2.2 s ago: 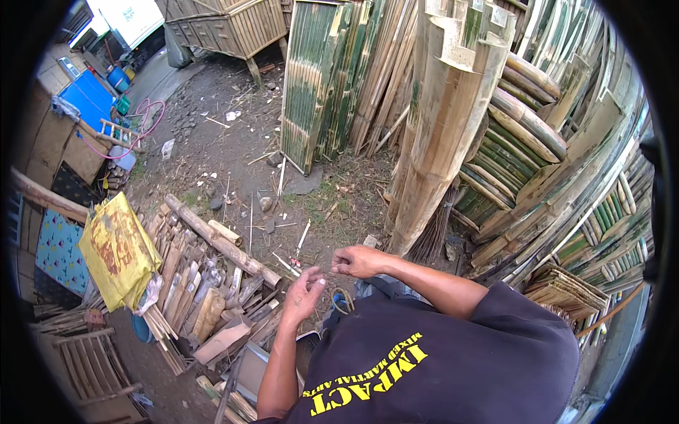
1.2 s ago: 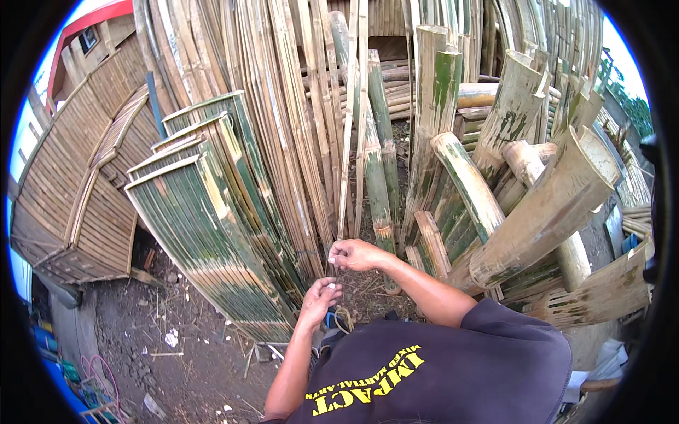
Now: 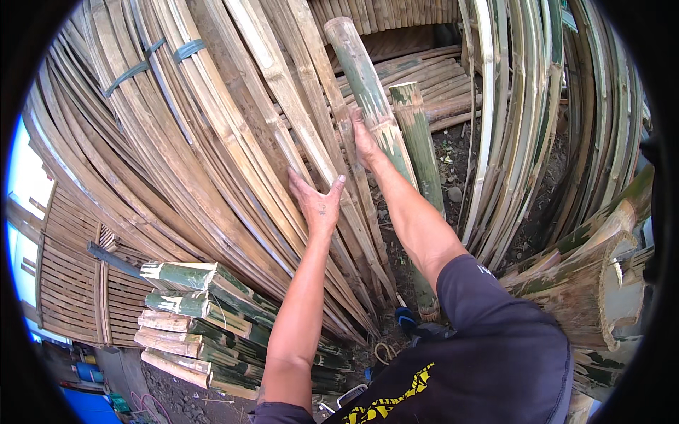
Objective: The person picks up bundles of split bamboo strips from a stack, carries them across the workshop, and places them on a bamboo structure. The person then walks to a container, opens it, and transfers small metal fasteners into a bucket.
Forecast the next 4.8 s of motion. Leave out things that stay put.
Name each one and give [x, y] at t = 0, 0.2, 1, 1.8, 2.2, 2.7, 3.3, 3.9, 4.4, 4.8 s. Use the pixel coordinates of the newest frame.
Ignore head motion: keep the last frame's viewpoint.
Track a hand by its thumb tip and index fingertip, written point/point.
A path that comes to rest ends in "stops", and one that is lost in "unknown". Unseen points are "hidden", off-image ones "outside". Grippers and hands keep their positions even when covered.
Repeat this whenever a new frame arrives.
bunch of long split bamboo strips: [313, 148] [321, 147] [342, 106] outside outside [497, 411] [554, 394] [384, 390] stops
thin tied bundle of bamboo strips: [244, 154] [244, 154] [244, 154] [244, 154] [244, 154] [244, 154] [244, 154] [244, 154] [276, 207] [320, 145]
left hand: [342, 178]/[287, 170] [352, 189]/[306, 165] [390, 229]/[338, 183] [311, 389]/[249, 298] outside/[240, 421] outside/[426, 408] [473, 418]/[483, 393] [313, 322]/[294, 300] [296, 288]/[268, 274] [337, 264]/[316, 242]
right hand: [359, 109]/[350, 108] [341, 105]/[315, 128] [376, 217]/[373, 165] [242, 403]/[239, 325] outside outside/[473, 414] outside [315, 247]/[331, 219] [294, 260]/[311, 227] [318, 158]/[339, 128]

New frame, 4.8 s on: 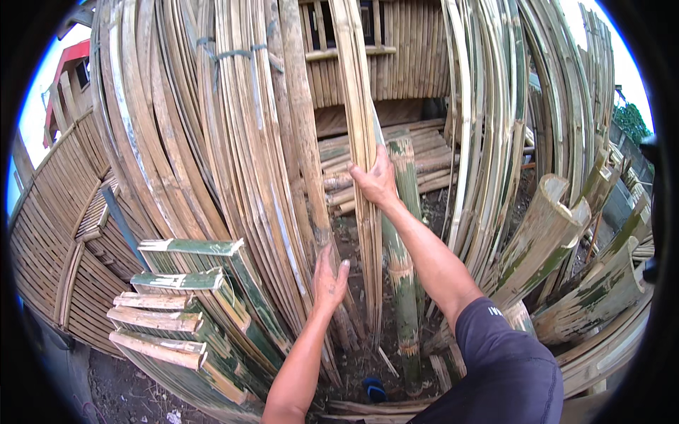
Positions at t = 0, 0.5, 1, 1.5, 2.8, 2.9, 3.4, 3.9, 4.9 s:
thin tied bundle of bamboo strips: [363, 148] [346, 157] [342, 177] stops
thick tied bundle of bamboo strips: [263, 175] [263, 175] [273, 192] [344, 206] [378, 183] stops
bunch of wide weathered bamboo slats: [308, 170] [308, 170] [308, 170] [308, 170] [308, 170] [310, 196] [305, 192] [344, 198] outside
left hand: [345, 263]/[327, 244] [320, 278]/[301, 260] [294, 253]/[259, 243] [338, 288]/[313, 263] [300, 204]/[280, 191] [303, 211]/[283, 198] [308, 228]/[284, 207] [329, 232]/[322, 212] [432, 421]/[430, 378]
right hand: [351, 165]/[367, 148] [340, 194]/[352, 182] [287, 253]/[299, 229] [341, 271]/[353, 246] [328, 202]/[333, 184] [312, 203]/[329, 192] [302, 214]/[300, 210] [337, 240]/[348, 214] outside/[482, 389]

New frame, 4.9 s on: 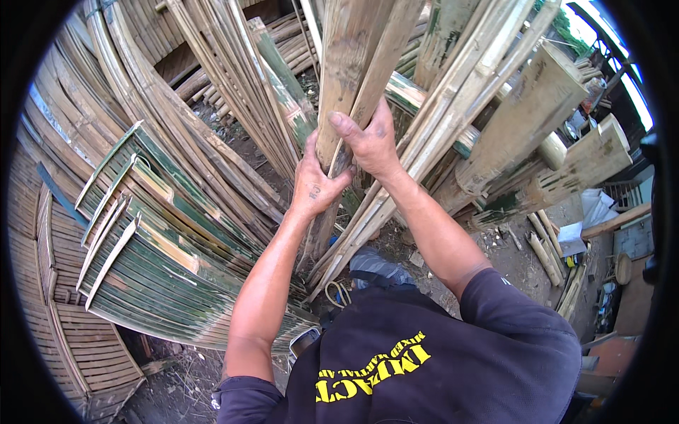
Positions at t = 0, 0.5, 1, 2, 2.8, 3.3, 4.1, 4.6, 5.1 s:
bunch of long split bamboo strips: [430, 138] [444, 143] [430, 159] [488, 118] outside outside [89, 367] [67, 276] [68, 200]
bunch of wide weathered bamboo slats: [345, 106] [424, 121] [417, 140] [529, 123] outside outside [81, 373] [57, 278] [60, 199]
left hand: [353, 171]/[320, 127] [383, 204]/[360, 159] [386, 206]/[369, 170] [424, 146]/[384, 125] outside outside [103, 367]/[109, 361] [83, 287]/[86, 281] [79, 222]/[83, 221]
right hand: [329, 118]/[348, 82] [420, 198]/[443, 174] [392, 203]/[394, 190] [421, 151]/[411, 117] outside outside [108, 368]/[111, 364] [84, 283]/[89, 284] [79, 218]/[83, 221]

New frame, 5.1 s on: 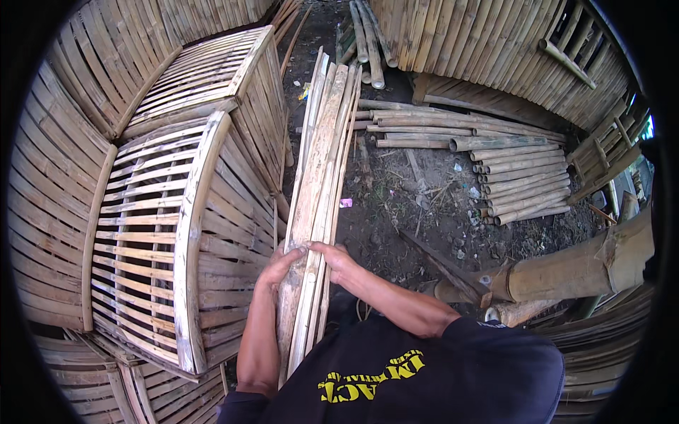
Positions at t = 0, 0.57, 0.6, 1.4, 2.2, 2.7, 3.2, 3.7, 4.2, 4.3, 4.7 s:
bunch of long split bamboo strips: [318, 207] [339, 83] [337, 79] [307, 31] outside outside outside outside outside stops
bunch of wide weathered bamboo slats: [310, 201] [334, 77] [333, 74] [304, 29] outside outside outside outside outside stops
left hand: [303, 256]/[301, 243] [330, 105]/[326, 110] [329, 97]/[326, 102] [301, 39]/[301, 45] [305, 0]/[304, 5] outside outside outside outside stops
right hand: [306, 245]/[303, 246] [333, 104]/[329, 109] [333, 96]/[329, 102] [304, 38]/[303, 41] [306, 1]/[306, 4] outside outside outside outside stops

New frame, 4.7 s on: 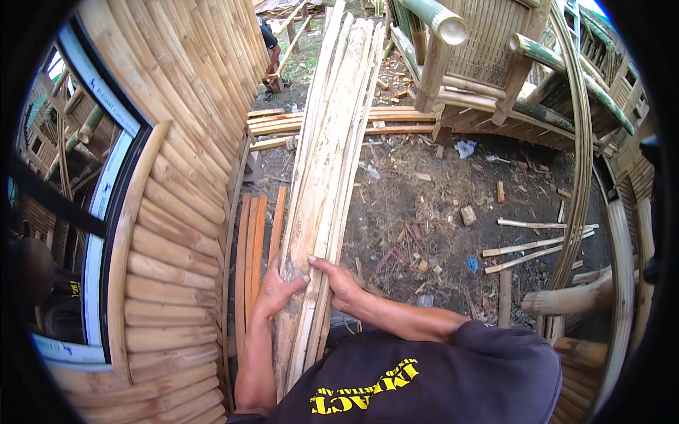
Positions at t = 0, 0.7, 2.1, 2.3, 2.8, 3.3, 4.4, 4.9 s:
bunch of long split bamboo strips: [324, 201] [327, 1] outside outside outside outside outside outside
bunch of wide weathered bamboo slats: [314, 196] [324, 1] outside outside outside outside outside outside
left hand: [307, 281]/[294, 253] [318, 58]/[313, 58] outside outside outside outside outside outside
right hand: [311, 259]/[307, 258] [321, 53]/[319, 61] outside outside outside outside outside outside

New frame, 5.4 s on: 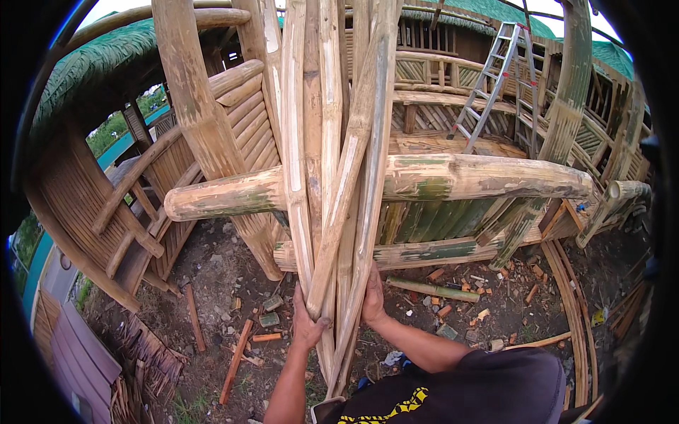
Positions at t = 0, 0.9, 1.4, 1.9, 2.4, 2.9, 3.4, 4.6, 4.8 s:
bunch of long split bamboo strips: [337, 191] [255, 210] [295, 146] hidden hidden hidden hidden hidden hidden
bunch of wide weathered bamboo slats: [339, 191] [255, 210] [295, 146] hidden hidden hidden hidden hidden hidden
left hand: [329, 317]/[297, 284] [255, 287]/[232, 285] [461, 290]/[461, 281] [562, 310]/[561, 309] [595, 274]/[593, 276] [614, 242]/[612, 243] [638, 241]/[637, 241] [649, 220]/[648, 222] [654, 219]/[654, 221]
right hand: [373, 275]/[364, 254] [278, 288]/[300, 238] [460, 283]/[451, 282] [565, 305]/[560, 307] [604, 270]/[600, 274] [620, 249]/[616, 251] [643, 239]/[641, 241] [651, 225]/[649, 226] [654, 225]/[653, 227]

